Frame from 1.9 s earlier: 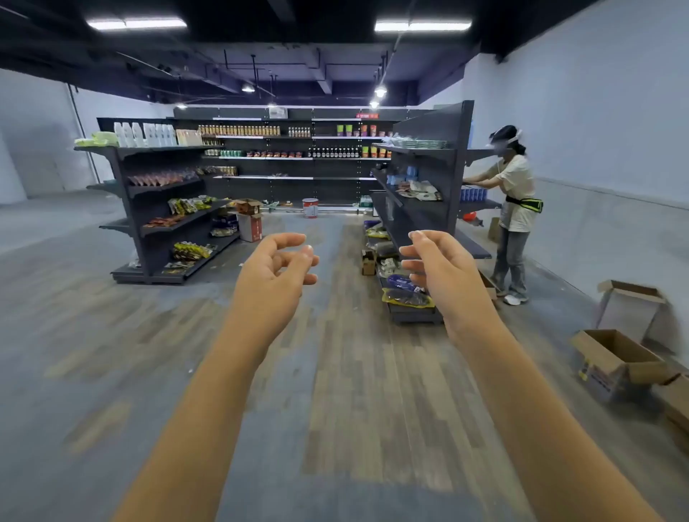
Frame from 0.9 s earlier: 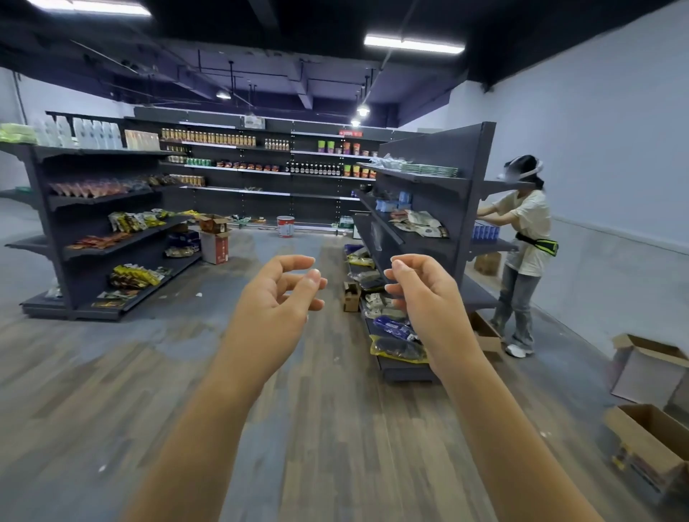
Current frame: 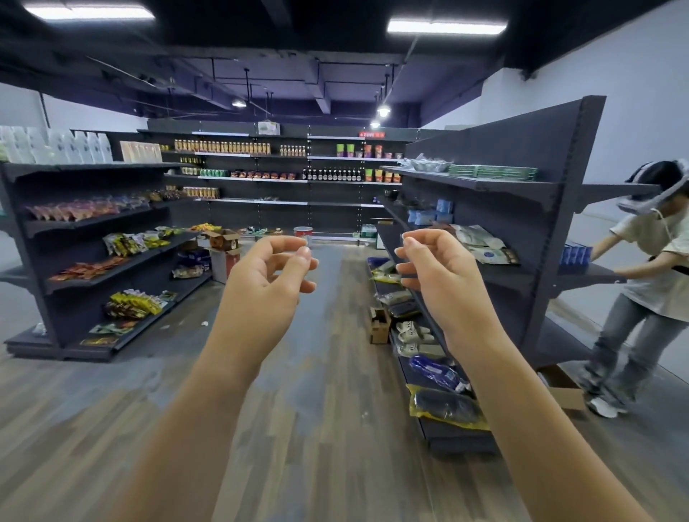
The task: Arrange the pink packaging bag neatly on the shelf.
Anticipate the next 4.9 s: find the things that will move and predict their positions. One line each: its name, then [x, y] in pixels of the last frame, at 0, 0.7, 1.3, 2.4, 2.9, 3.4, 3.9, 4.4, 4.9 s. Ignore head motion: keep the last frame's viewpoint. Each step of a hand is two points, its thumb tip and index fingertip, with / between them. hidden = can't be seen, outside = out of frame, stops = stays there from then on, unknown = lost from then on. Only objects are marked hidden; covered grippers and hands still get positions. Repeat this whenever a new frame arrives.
left hand: [303, 243]/[312, 240] [286, 190]/[291, 189] [322, 179]/[325, 177] [330, 175]/[332, 174] [334, 179]/[335, 179] [355, 175]/[357, 174] [387, 183]/[388, 183] [411, 182]/[411, 182] [417, 189]/[417, 188]
right hand: [409, 235]/[400, 238] [335, 184]/[331, 185] [349, 175]/[346, 175] [347, 176]/[345, 177] [350, 179]/[348, 180] [368, 174]/[367, 175] [401, 184]/[398, 183] [420, 184]/[417, 185] [423, 192]/[422, 190]

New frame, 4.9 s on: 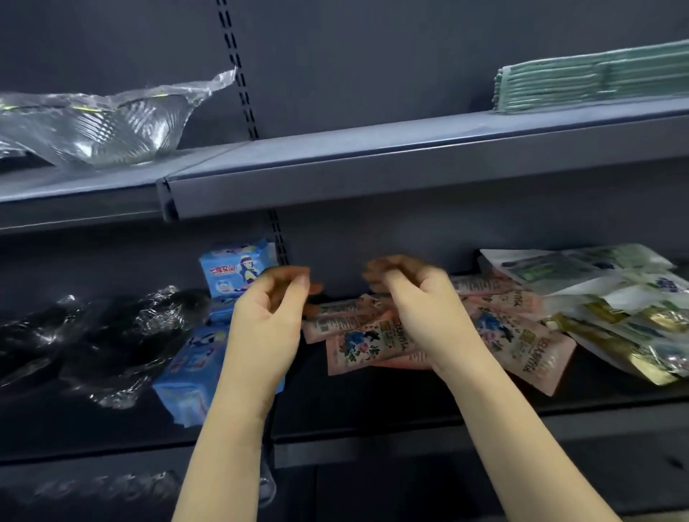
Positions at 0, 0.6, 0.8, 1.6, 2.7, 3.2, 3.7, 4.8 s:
pink detergent pouch: [344, 308] [344, 308] [344, 308] [378, 299] [352, 257] [325, 256] [331, 267] [317, 264]
left hand: [304, 269]/[318, 266] [315, 299]/[327, 289] [321, 294]/[333, 288] [353, 302]/[356, 303] [333, 249]/[333, 251] [299, 249]/[303, 259] [305, 259]/[315, 270] [310, 276]/[311, 272]
right hand: [381, 265]/[363, 261] [394, 275]/[381, 272] [392, 274]/[378, 272] [411, 292]/[406, 286] [357, 270]/[355, 268] [335, 263]/[342, 267] [343, 274]/[348, 277] [342, 273]/[341, 275]

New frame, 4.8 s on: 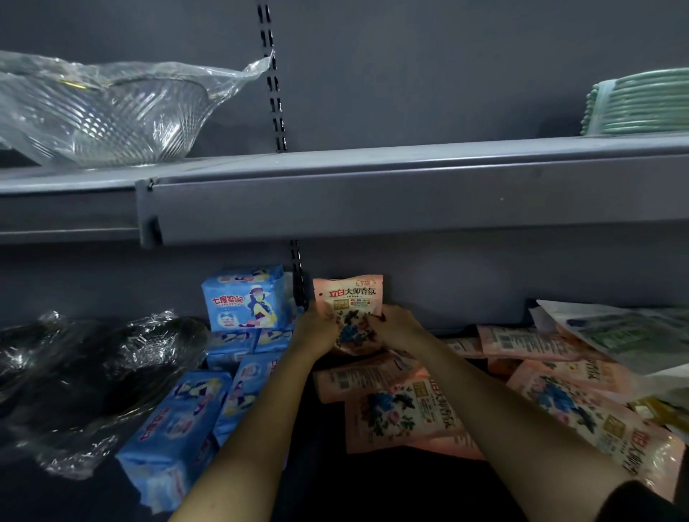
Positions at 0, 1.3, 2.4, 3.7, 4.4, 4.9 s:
pink detergent pouch: [351, 313] [359, 276] stops
pink detergent pouch: [361, 378] [374, 344] [365, 324] [349, 328] [349, 329] [351, 290]
left hand: [330, 316]/[332, 310] [342, 313]/[344, 317] [366, 354]/[351, 319] [355, 363]/[336, 333] [361, 370]/[351, 339] [358, 368]/[342, 341]
right hand: [367, 314]/[365, 315] [423, 348]/[412, 346] [373, 335]/[365, 328] [378, 346]/[380, 338] [390, 391]/[407, 357] [434, 392]/[443, 362]

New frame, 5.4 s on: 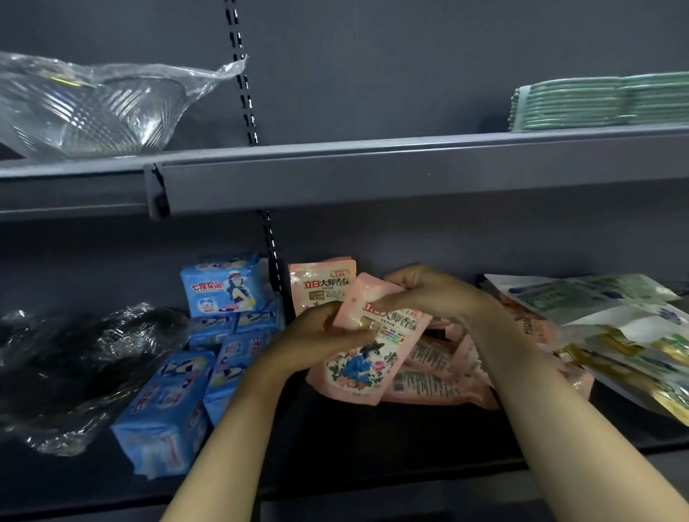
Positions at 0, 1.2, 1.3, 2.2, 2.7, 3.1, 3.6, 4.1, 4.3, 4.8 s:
pink detergent pouch: [368, 342] [320, 325] [326, 321] [327, 316] [334, 321] [344, 313] [346, 305] [319, 283] stops
pink detergent pouch: [403, 317] [403, 317] [403, 317] [403, 317] [403, 317] [403, 315] [429, 256] [422, 267] [405, 266] [339, 315]
left hand: [376, 333]/[373, 317] [311, 333]/[306, 322] [309, 332]/[307, 322] [317, 327]/[302, 309] [305, 282]/[282, 259] [319, 285]/[302, 263] [321, 286]/[305, 263] [380, 280]/[358, 257] [407, 309]/[387, 285] [345, 346]/[329, 326]
right hand: [375, 309]/[371, 306] [331, 356]/[332, 338] [334, 355]/[338, 339] [333, 351]/[345, 333] [388, 322]/[378, 323] [401, 328]/[399, 309] [439, 272]/[428, 279] [429, 284]/[415, 285] [416, 285]/[395, 286] [352, 341]/[355, 318]

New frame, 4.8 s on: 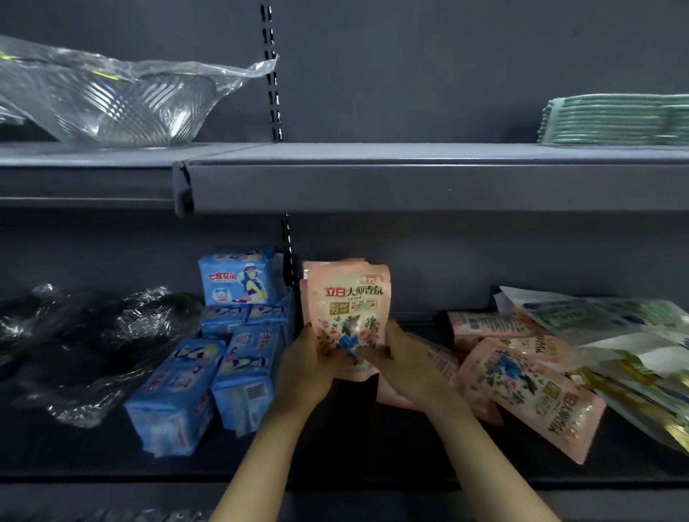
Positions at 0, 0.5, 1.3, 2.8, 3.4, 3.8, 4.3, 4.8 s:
pink detergent pouch: [349, 320] [337, 329] [340, 336] [341, 303] stops
pink detergent pouch: [532, 395] [532, 395] [532, 395] [541, 341] [467, 329] [385, 305] [343, 347] [340, 352]
left hand: [353, 348]/[338, 326] [329, 353]/[322, 342] [324, 336]/[290, 305] [512, 356]/[489, 309] [463, 329]/[453, 328] [387, 304]/[386, 294] [328, 351]/[320, 352] [330, 377]/[314, 347]
right hand: [359, 343]/[364, 320] [361, 355]/[365, 344] [378, 351]/[372, 343] [557, 335]/[557, 329] [474, 297]/[481, 288] [400, 349]/[419, 299] [348, 383]/[342, 364] [344, 385]/[360, 372]

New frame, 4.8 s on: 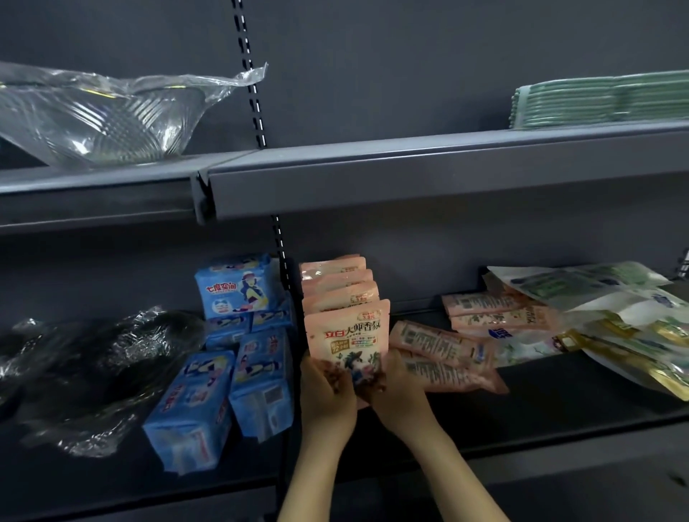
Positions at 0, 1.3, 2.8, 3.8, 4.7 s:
pink detergent pouch: [349, 347] [320, 365] stops
pink detergent pouch: [481, 305] [481, 305] [444, 283] [425, 267] [417, 276]
left hand: [344, 370]/[324, 344] [380, 297]/[355, 264] [460, 303]/[458, 303] [414, 274]/[395, 270] [425, 294]/[409, 279]
right hand: [358, 377]/[371, 363] [477, 338]/[459, 333] [465, 277]/[477, 254] [436, 277]/[433, 276] [437, 296]/[432, 287]

